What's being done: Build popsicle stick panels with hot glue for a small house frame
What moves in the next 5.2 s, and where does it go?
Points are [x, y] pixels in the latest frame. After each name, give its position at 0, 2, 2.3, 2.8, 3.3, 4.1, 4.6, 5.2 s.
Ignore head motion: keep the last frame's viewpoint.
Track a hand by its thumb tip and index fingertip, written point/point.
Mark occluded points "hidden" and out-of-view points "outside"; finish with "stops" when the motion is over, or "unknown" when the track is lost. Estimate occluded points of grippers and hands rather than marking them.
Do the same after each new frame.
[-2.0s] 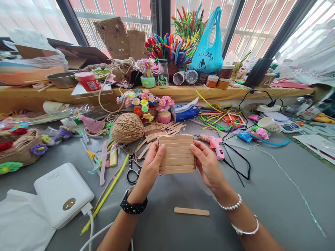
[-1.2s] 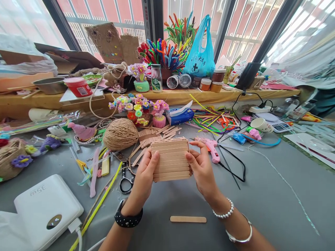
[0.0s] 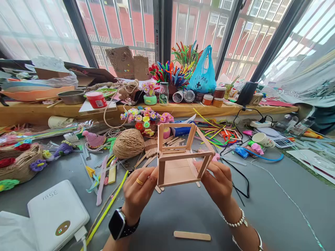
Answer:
square popsicle stick panel: [178, 172] [178, 168] [179, 168] [179, 157] [175, 163] [173, 163] [178, 166] [183, 165]
popsicle stick cube frame: [183, 153] [190, 176] [190, 176] [184, 148] [176, 151] [174, 154] [184, 163] [176, 162]
left hand: [155, 175]/[165, 168] [154, 184]/[163, 172] [154, 184]/[162, 171] [159, 164]/[165, 156] [162, 162]/[164, 159] [163, 164]/[165, 167] [170, 164]/[173, 167] unknown
right hand: [202, 170]/[194, 167] [203, 179]/[196, 167] [204, 178]/[197, 167] [198, 168]/[194, 159] [191, 170]/[185, 162] [194, 167]/[185, 160] [191, 163]/[190, 173] [195, 162]/[193, 165]

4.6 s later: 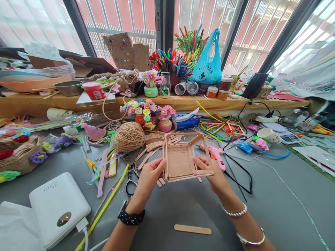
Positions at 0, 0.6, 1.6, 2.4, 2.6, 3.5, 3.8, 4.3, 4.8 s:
square popsicle stick panel: [179, 161] [184, 160] [186, 159] [188, 168] [188, 170] [190, 166] [188, 165] [184, 163] [172, 167]
popsicle stick cube frame: [185, 158] [177, 157] [179, 153] [202, 175] [204, 183] [206, 184] [201, 171] [197, 168] [200, 144]
right hand: [193, 158]/[192, 168] [197, 157]/[195, 160] [199, 154]/[194, 159] [195, 167]/[194, 173] unknown

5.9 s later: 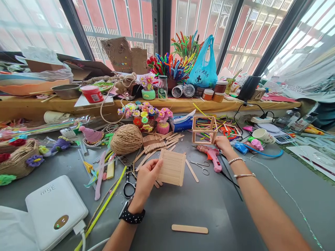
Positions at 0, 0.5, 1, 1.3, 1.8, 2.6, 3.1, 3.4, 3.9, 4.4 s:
square popsicle stick panel: [172, 167] [172, 168] [172, 167] [172, 167] [160, 159] stops
wooden popsicle stick: [189, 229] [189, 229] [189, 229] [189, 229] [189, 229] [189, 229] [191, 226] [189, 207] [184, 177] [180, 167]
wooden popsicle stick: [192, 171] [192, 171] [192, 171] [192, 171] [191, 168] [189, 167] [189, 167] [188, 167] [188, 163] [188, 162]
left hand: [164, 160]/[165, 163] [164, 161]/[165, 162] [165, 160]/[165, 162] [164, 160]/[161, 160] [154, 158]/[146, 151] [183, 201]/[184, 191] [186, 224]/[189, 225] [184, 208]/[188, 207] [179, 178]/[180, 179] [155, 159]/[146, 157]

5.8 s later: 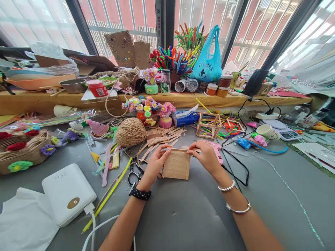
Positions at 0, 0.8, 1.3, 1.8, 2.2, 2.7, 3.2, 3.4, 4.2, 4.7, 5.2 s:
square popsicle stick panel: [177, 165] [176, 166] [175, 166] [176, 166] [178, 171] [184, 180] stops
wooden popsicle stick: [178, 149] [177, 149] [175, 149] [175, 150] [177, 155] [181, 162] stops
wooden popsicle stick: [186, 148] [184, 148] [183, 148] [182, 147] [185, 152] [189, 157] [189, 157] [189, 157] [199, 173] [211, 161] [194, 156]
left hand: [171, 150]/[171, 148] [171, 151]/[172, 147] [170, 151]/[171, 148] [169, 151]/[169, 149] [172, 157]/[172, 157] [173, 163]/[177, 163] [169, 161]/[173, 157] [171, 162]/[175, 157] stops
right hand: [187, 150]/[189, 152] [189, 152]/[185, 152] [188, 153]/[186, 151] [187, 152]/[186, 149] [188, 156]/[186, 157] [192, 162]/[189, 163] [192, 162]/[189, 163] [193, 162]/[189, 162] [204, 178]/[198, 167] [207, 162]/[206, 159] [196, 153]/[194, 152]

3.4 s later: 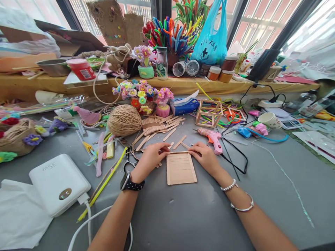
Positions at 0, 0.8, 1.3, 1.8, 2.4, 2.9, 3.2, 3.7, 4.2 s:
wooden popsicle stick: [186, 146] [197, 162] [210, 151] [192, 145] stops
right hand: [190, 151]/[187, 152] [202, 167]/[196, 156] [206, 151]/[204, 148] [194, 143]/[192, 141] [190, 146]/[190, 147] [189, 150]/[189, 151] stops

